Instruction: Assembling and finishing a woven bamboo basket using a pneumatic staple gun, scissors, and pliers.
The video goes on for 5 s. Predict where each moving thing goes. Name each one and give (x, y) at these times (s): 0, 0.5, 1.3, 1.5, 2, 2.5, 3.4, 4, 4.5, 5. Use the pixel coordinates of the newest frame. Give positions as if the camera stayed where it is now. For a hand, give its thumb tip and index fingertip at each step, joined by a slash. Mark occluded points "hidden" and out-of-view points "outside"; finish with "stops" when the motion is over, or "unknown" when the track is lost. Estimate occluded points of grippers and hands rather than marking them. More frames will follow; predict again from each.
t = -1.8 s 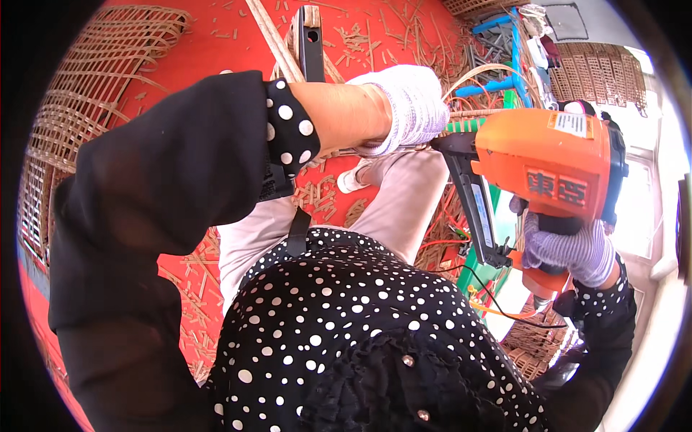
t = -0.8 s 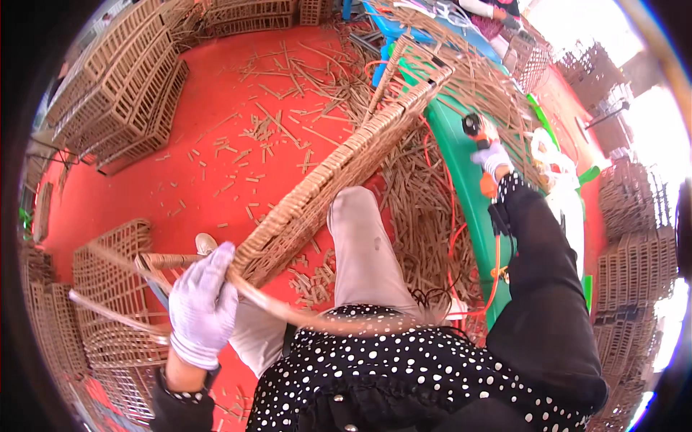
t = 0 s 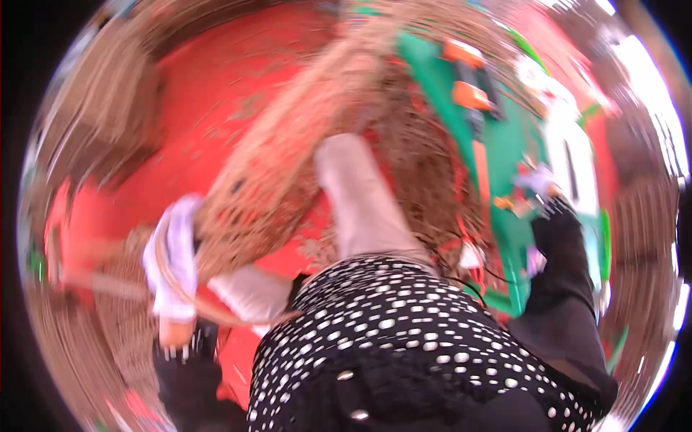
woven basket with black frame: (287, 162) (228, 208) (215, 238) (218, 228) (344, 101) (306, 129) (275, 143) (235, 161) (254, 128) (243, 124)
red-handled cutting pliers: (527, 178) (376, 74) (230, 176) (244, 162) (459, 129) (532, 171) (539, 177) stops
yellow-handled scissors: (514, 203) (514, 203) (514, 203) (514, 203) (514, 203) (514, 203) (442, 168) (266, 115) (311, 203) (273, 207)
long curved bamboo strip: (211, 311) (138, 185) (142, 196) (122, 195) (492, 60) hidden hidden hidden hidden hidden
left hand: (198, 225)/(193, 199) (157, 193)/(170, 186) (146, 197)/(163, 191) (133, 200)/(147, 189) (337, 211)/(331, 209) (170, 197)/(164, 184) (195, 217)/(186, 212) (211, 208)/(206, 209) (233, 191)/(222, 179) (241, 191)/(219, 167)
right hand: (514, 184)/(521, 185) (388, 90)/(354, 49) (258, 173)/(203, 154) (269, 166)/(243, 140) (435, 148)/(429, 117) (534, 147)/(554, 142) (440, 148)/(433, 149) (260, 113)/(249, 122) (277, 210)/(287, 232) (250, 193)/(249, 217)

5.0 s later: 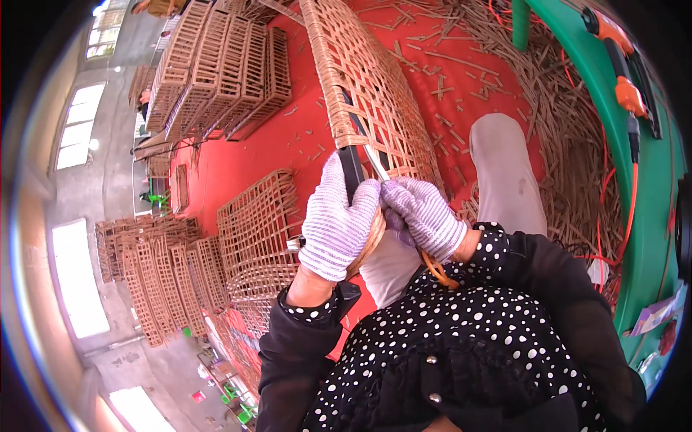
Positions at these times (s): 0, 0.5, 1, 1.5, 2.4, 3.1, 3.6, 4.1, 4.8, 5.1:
woven basket with black frame: (373, 108) (342, 87) (332, 121) (357, 126) (340, 109) (357, 89) (363, 70) (358, 84) (386, 142) (370, 136)
yellow-handled scissors: (402, 216) (419, 158) (407, 149) (409, 155) (374, 148) (412, 84) (397, 119) (367, 122) (406, 175) (349, 197)
left hand: (372, 183)/(349, 153) (395, 177)/(362, 147) (423, 162)/(381, 144) (454, 153)/(416, 118) (394, 116)/(388, 102) (403, 114)/(390, 92) (346, 139)/(337, 117) (334, 139)/(325, 127) (422, 276)/(392, 256) (331, 248)/(321, 234)
right hand: (383, 183)/(381, 207) (414, 148)/(436, 167) (419, 130)/(442, 142) (404, 132)/(448, 144) (410, 130)/(433, 107) (457, 96)/(451, 91) (375, 135)/(373, 122) (351, 142)/(346, 136) (419, 188)/(414, 174) (380, 186)/(375, 166)

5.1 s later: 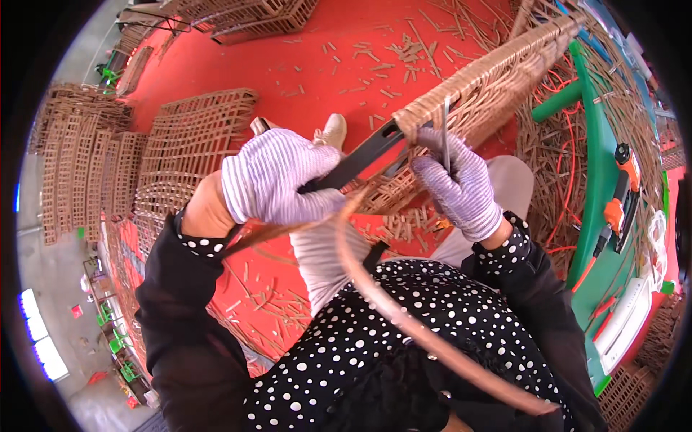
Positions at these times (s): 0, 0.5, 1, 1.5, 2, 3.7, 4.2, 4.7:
woven basket with black frame: (454, 113) (461, 115) (474, 128) (482, 121) (486, 125) (428, 155) (446, 173) (456, 181)
yellow-handled scissors: (446, 162) (622, 262) (609, 284) (594, 323) (594, 323) hidden hidden hidden
left hand: (334, 199)/(327, 177) (342, 136)/(338, 97) (382, 126)/(347, 113) (378, 143)/(369, 114) (397, 164)/(385, 129) (360, 176)/(347, 148) (402, 229)/(395, 189) (417, 261)/(429, 225)
right hand: (425, 162)/(425, 140) (615, 257)/(620, 257) (602, 277)/(607, 281) (436, 180)/(429, 140) (409, 178)/(403, 171) (427, 258)/(403, 246) (479, 317)/(466, 313) (512, 259)/(509, 249)

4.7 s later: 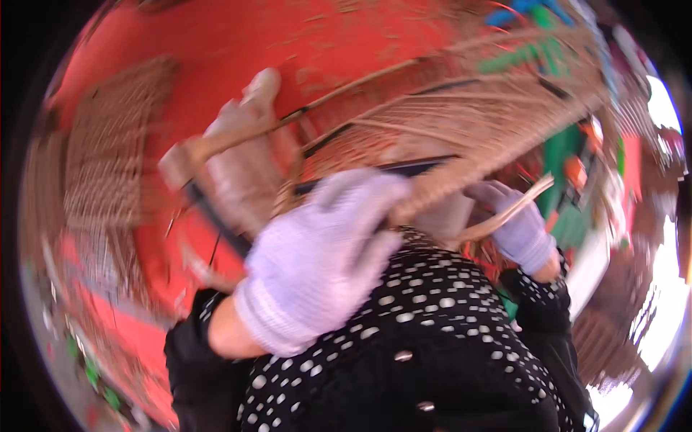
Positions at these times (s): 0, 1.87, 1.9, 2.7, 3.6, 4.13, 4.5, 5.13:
woven basket with black frame: (422, 135) (428, 148) (427, 148) (381, 135) (371, 132) (357, 128) (354, 140) (394, 104)
thin metal pick tool: hidden (550, 210) (551, 211) (430, 182) (412, 188) (404, 199) (399, 186) hidden
left hand: (380, 237)/(392, 192) (373, 215)/(370, 167) (371, 215)/(370, 166) (377, 225)/(363, 178) (382, 224)/(366, 181) (383, 225)/(364, 186) (387, 222)/(373, 179) (276, 155)/(260, 102)
right hand: (475, 215)/(471, 204) (548, 210)/(553, 211) (547, 212)/(552, 212) (446, 195)/(423, 167) (430, 193)/(412, 181) (416, 193)/(399, 178) (420, 187)/(404, 179) (552, 180)/(566, 154)

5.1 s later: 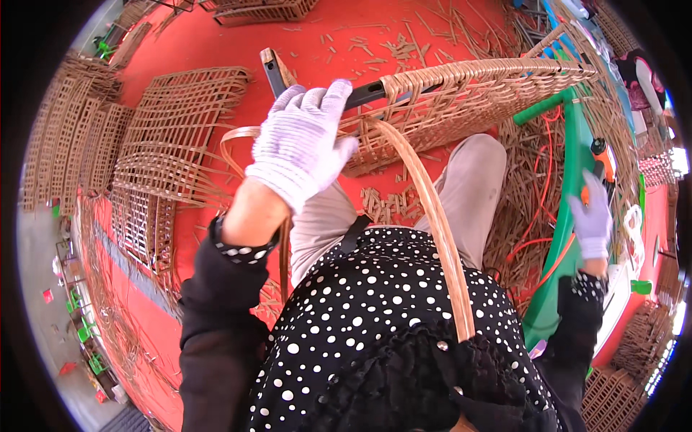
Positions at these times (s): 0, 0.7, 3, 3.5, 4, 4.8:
woven basket with black frame: (432, 108) (390, 135) hidden hidden hidden (375, 108)
left hand: (348, 132)/(346, 92) (354, 119)/(329, 89) unknown
right hand: (572, 202)/(582, 176) (365, 18)/(354, 60) (376, 179)/(361, 178) (359, 182)/(355, 186) (340, 171)/(340, 170) (342, 104)/(350, 108)

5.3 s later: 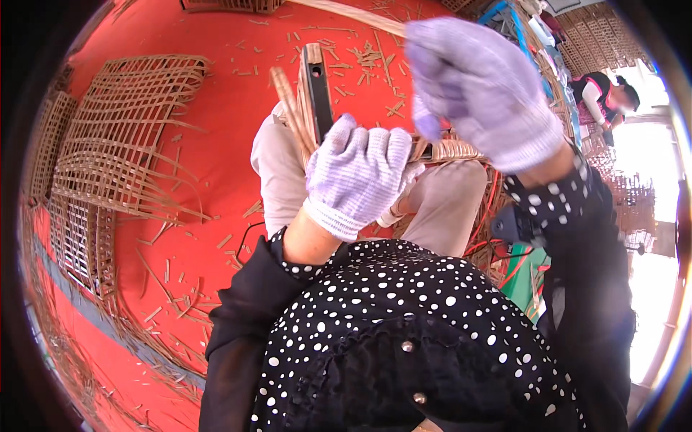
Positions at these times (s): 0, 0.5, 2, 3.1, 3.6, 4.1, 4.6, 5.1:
woven basket with black frame: (432, 149) (446, 135) (417, 152) (443, 155) (424, 151) (433, 163) (426, 164) (425, 159)
short bamboo strip: (373, 19) (360, 71) (353, 165) (384, 105) (378, 115) (400, 124) (374, 115) (383, 158)
left hand: (414, 167)/(400, 138) (392, 153)/(403, 123) (349, 199)/(349, 180) (389, 71)/(356, 69) (377, 172)/(375, 159) (428, 154)/(413, 157) (378, 59)/(365, 51) (411, 187)/(382, 187)
right hand: (410, 32)/(430, 69) (367, 86)/(369, 78) (408, 132)/(377, 106) (404, 147)/(405, 106) (391, 122)/(386, 105) (400, 132)/(389, 113) (389, 150)/(391, 111) (390, 147)/(383, 117)

